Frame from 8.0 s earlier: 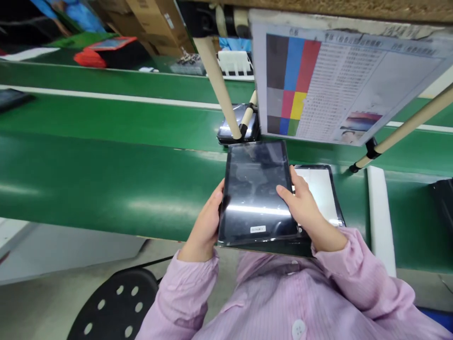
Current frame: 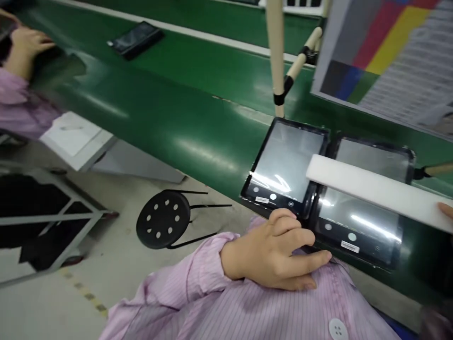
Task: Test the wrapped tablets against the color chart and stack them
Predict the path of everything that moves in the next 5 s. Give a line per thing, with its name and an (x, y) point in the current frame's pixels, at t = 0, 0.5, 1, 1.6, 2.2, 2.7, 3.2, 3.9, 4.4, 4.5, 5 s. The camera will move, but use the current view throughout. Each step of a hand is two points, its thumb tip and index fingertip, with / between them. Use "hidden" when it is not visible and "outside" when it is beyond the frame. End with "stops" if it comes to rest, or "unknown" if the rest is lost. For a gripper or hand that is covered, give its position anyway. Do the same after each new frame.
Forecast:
black tablet in plastic wrap: (285, 166) (285, 166) (285, 166) (279, 165) (280, 171) (426, 134) (402, 152) (400, 156) (384, 244) (382, 239) (278, 172)
black tablet in plastic wrap: (365, 203) (365, 203) (365, 203) (352, 198) (363, 205) stops
left hand: (318, 290)/(327, 258) (271, 244)/(279, 228) (279, 222)/(287, 208) (251, 190)/(241, 152) (247, 175)/(251, 159) (271, 199)/(276, 160) (321, 242)/(271, 158) (317, 241)/(275, 161) (268, 194)/(265, 158) (268, 194)/(263, 157) (251, 166)/(250, 144)

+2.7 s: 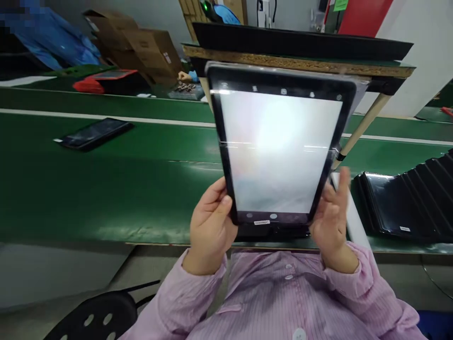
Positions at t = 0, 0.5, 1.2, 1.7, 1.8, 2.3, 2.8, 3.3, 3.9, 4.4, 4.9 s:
black tablet in plastic wrap: (277, 146) (288, 155) (287, 156) (273, 183) (272, 182) (239, 195) (227, 198) stops
black tablet in plastic wrap: (300, 193) (300, 193) (300, 193) (300, 193) (300, 193) (300, 193) (300, 193) (294, 197) (304, 193) (299, 194) (299, 168)
left hand: (233, 192)/(231, 176) (281, 223)/(229, 177) (277, 221)/(232, 180) (234, 202)/(225, 181) (234, 203)/(224, 183) (217, 196)/(211, 184) (284, 218)/(282, 192) (277, 209)/(271, 189) (287, 210)/(273, 186) (280, 201)/(280, 190) (272, 202)/(265, 182)
right hand: (331, 204)/(331, 166) (329, 178)/(305, 163) (323, 178)/(302, 166) (338, 191)/(333, 131) (329, 188)/(333, 128) (342, 175)/(336, 162) (342, 188)/(326, 186) (332, 189)/(323, 184) (333, 180)/(329, 170) (306, 211)/(325, 176) (316, 217)/(343, 175)

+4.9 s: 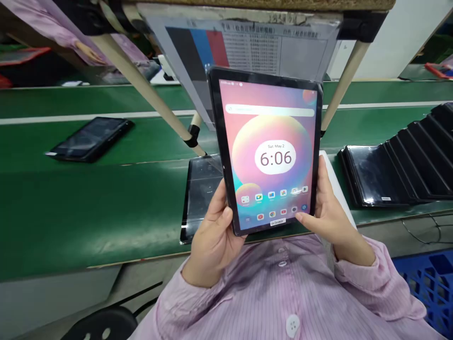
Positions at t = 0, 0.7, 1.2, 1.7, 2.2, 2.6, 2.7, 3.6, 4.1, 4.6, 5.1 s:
black tablet in plastic wrap: (269, 153) (263, 133) (263, 132) (260, 135) (260, 134) (256, 138) (255, 140) (246, 145) (243, 174) (279, 181) (276, 181)
left hand: (233, 202)/(227, 176) (241, 212)/(194, 171) (260, 204)/(186, 174) (258, 201)/(187, 174) (262, 204)/(189, 175) (259, 211)/(186, 185) (259, 212)/(186, 187) (236, 220)/(189, 187) (202, 202)/(205, 176) (248, 184)/(246, 176) (200, 198)/(210, 186)
right hand: (290, 209)/(320, 154) (317, 161)/(291, 152) (303, 157)/(274, 159) (300, 158)/(272, 158) (300, 157)/(271, 159) (295, 165)/(272, 165) (294, 167)/(272, 167) (291, 170)/(265, 168) (306, 162)/(292, 111) (317, 149)/(319, 122) (284, 175)/(271, 170)

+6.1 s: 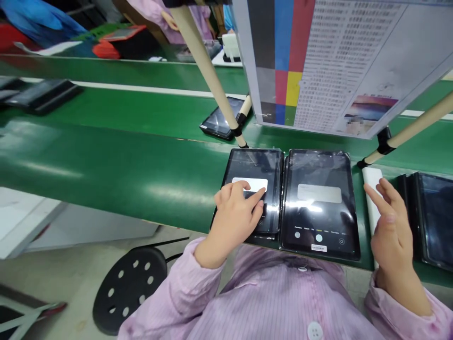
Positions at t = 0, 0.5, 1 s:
black tablet in plastic wrap: (319, 202) (322, 203) (245, 197)
left hand: (256, 200)/(263, 190) (303, 214)/(297, 185) (213, 207)/(215, 184)
right hand: (384, 213)/(368, 187) (371, 186)/(357, 171) (297, 188)/(299, 159)

